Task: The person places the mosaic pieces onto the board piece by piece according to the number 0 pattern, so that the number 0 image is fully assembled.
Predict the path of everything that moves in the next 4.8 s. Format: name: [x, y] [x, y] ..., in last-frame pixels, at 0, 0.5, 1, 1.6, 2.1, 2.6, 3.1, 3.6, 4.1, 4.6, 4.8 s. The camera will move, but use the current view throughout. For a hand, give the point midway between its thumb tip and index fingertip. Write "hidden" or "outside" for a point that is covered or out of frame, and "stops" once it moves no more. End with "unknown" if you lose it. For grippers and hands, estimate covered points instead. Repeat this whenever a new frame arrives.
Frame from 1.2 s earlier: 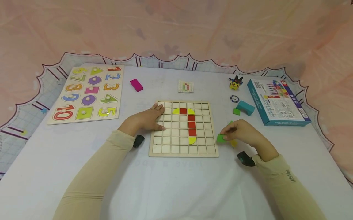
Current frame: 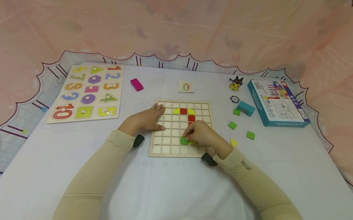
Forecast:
yellow quarter-circle tile: [234, 142] [234, 142] [234, 142] [234, 142] [233, 144] [233, 144] [220, 137] [195, 136] [177, 137] [175, 140] [176, 141]
right hand: [180, 138] [181, 138] [203, 130] [228, 137] [227, 142] [227, 142] [215, 135] [189, 133] [171, 135] [170, 139] [170, 139]

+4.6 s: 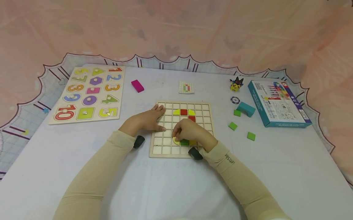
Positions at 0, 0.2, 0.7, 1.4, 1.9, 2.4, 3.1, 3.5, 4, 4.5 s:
green square tile: [233, 126] [233, 126] [233, 126] [233, 126] [233, 126] [215, 118] [180, 119] [176, 119] stops
right hand: [170, 139] [170, 140] [190, 127] [224, 124] [227, 127] [212, 117] [176, 117] [172, 118] [177, 116] [216, 115]

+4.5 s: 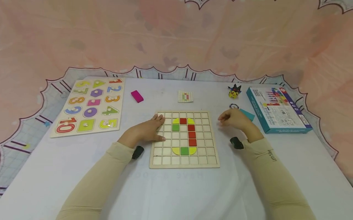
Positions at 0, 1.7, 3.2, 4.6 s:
green square tile: hidden [230, 136] [176, 134] [175, 134]
right hand: [215, 122] [227, 134] [172, 133] [225, 119]

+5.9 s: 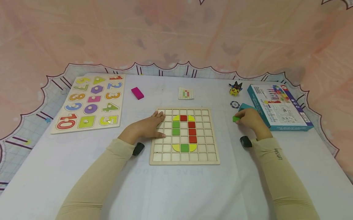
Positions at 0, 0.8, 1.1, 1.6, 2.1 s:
green square tile: [236, 119] [221, 121] [203, 125] [178, 136] [176, 139]
right hand: [231, 119] [218, 119] [200, 123] [175, 134] [173, 138]

